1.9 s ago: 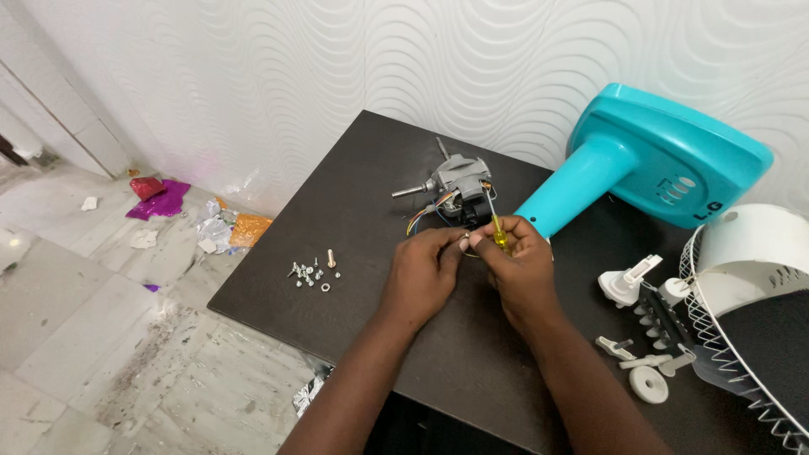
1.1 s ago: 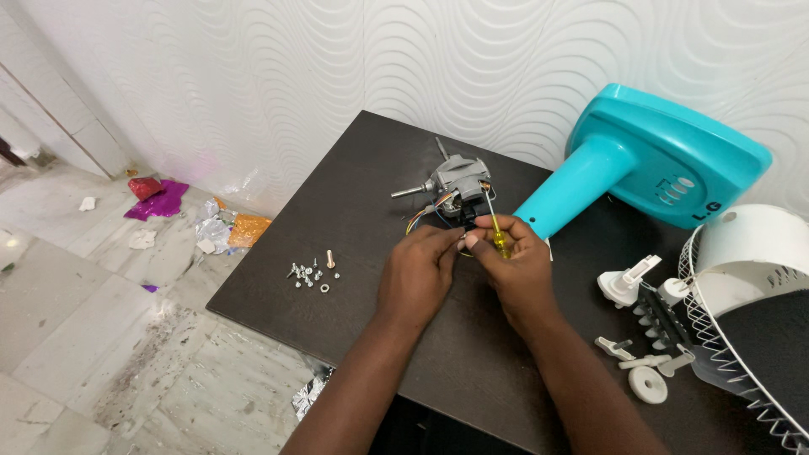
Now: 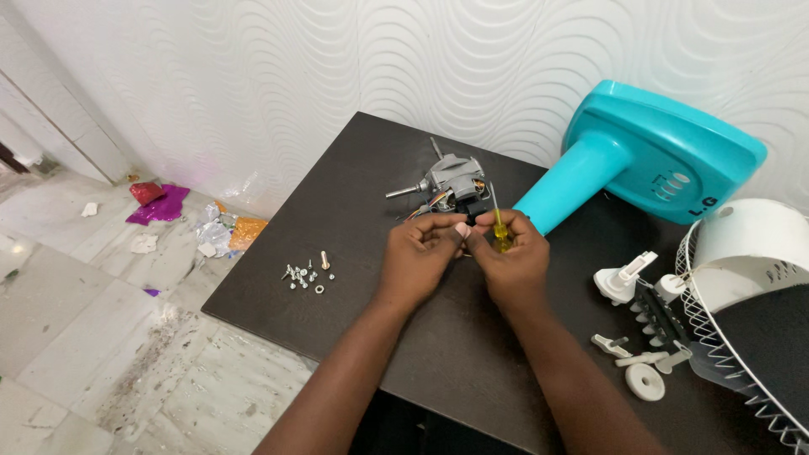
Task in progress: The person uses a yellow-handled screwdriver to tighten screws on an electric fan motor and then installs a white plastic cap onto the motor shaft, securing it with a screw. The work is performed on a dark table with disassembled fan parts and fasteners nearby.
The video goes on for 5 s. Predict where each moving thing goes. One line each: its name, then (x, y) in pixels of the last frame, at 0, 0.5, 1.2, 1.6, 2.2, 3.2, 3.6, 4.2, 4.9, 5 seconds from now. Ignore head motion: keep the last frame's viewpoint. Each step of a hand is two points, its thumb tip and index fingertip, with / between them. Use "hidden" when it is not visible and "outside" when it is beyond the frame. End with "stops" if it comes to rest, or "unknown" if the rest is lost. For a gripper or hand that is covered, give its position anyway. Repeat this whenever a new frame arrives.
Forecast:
left hand: (465, 226)/(467, 218) (453, 201)/(454, 192) (452, 211)/(452, 199) (456, 212)/(444, 190) (462, 212)/(453, 192) (462, 204)/(455, 199) (464, 204)/(453, 197) (453, 176)/(441, 153) (458, 201)/(456, 151) (456, 203)/(455, 152)
right hand: (465, 230)/(479, 220) (468, 226)/(483, 219) (478, 224)/(491, 218) (478, 224)/(490, 220) (484, 223)/(498, 211) (474, 224)/(487, 207) (477, 223)/(487, 208) (497, 223)/(493, 215) (497, 236)/(503, 225) (497, 235)/(500, 224)

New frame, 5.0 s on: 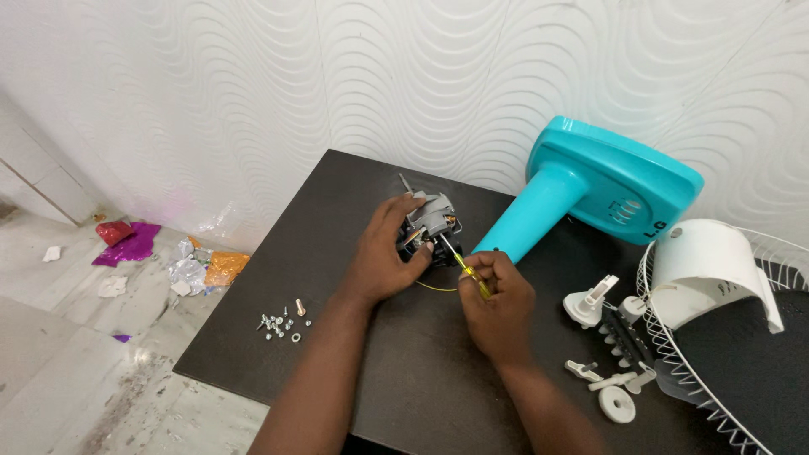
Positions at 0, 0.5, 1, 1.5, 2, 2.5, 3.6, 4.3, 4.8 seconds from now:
yellow-handled screwdriver: (465, 267) (470, 276) (480, 278) (482, 275) (477, 276) (479, 277) (473, 272) (475, 273) (478, 277)
left hand: (424, 248)/(420, 199) (428, 249)/(423, 203) (429, 245)/(424, 206) (430, 245)/(427, 207) (446, 258)/(427, 208) (440, 252)/(429, 211) (441, 251)/(429, 210) (429, 246)/(430, 211) (429, 248)/(430, 212)
right hand: (466, 276)/(468, 265) (466, 287)/(474, 271) (479, 287)/(488, 272) (481, 282)/(485, 271) (479, 280)/(482, 273) (473, 282)/(488, 272) (477, 274)/(478, 291) (476, 279)/(477, 281) (475, 287)/(488, 276)

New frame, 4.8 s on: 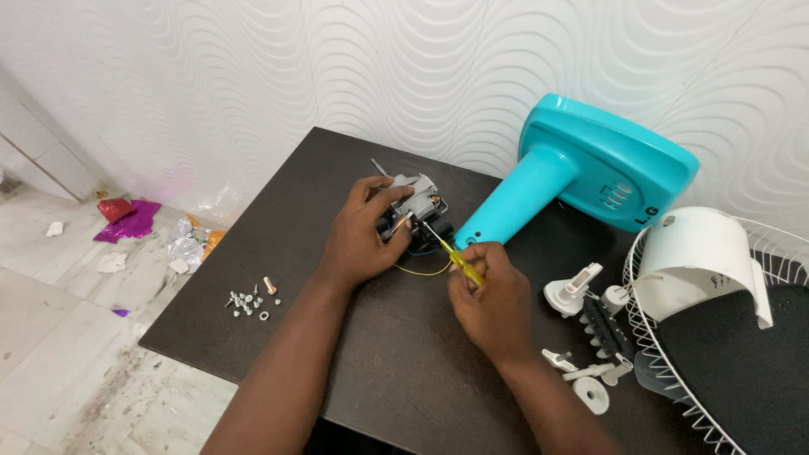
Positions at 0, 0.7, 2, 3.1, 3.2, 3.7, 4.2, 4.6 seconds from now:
left hand: (406, 225)/(408, 188) (411, 223)/(409, 189) (412, 233)/(414, 222) stops

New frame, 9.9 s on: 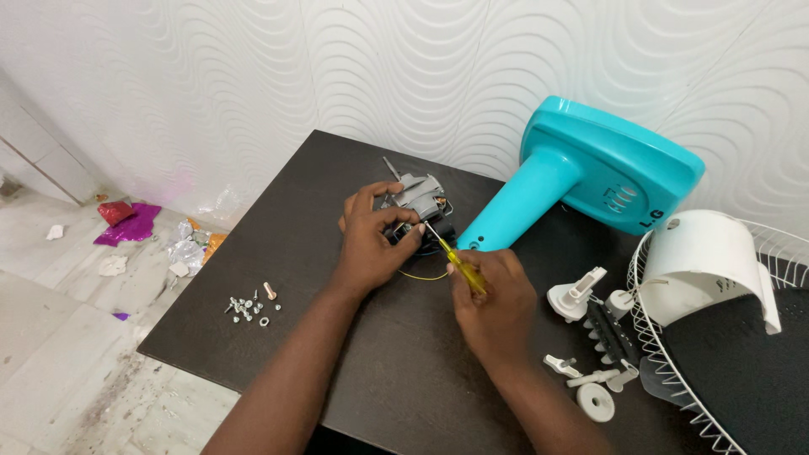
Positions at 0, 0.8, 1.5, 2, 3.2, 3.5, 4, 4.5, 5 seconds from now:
left hand: (421, 234)/(416, 221) (379, 202)/(374, 195) (408, 201)/(383, 207) (413, 205)/(387, 216) stops
right hand: (451, 267)/(461, 255) (452, 264)/(463, 254) (456, 259)/(464, 251) (464, 256)/(459, 262) (453, 254)/(450, 261) (453, 256)/(450, 272) (447, 263)/(459, 263) stops

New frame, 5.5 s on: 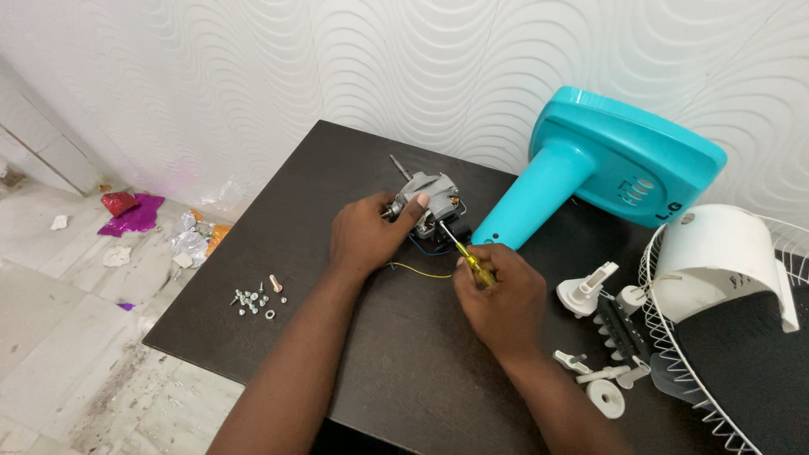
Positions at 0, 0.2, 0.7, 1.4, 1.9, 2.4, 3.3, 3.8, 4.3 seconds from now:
left hand: (426, 201)/(397, 208) (426, 200)/(398, 206) (427, 200)/(399, 207) (425, 200)/(397, 206) (425, 201)/(399, 210) (426, 198)/(400, 204) (437, 210)/(403, 204) (419, 201)/(404, 185) (427, 207)/(406, 177)

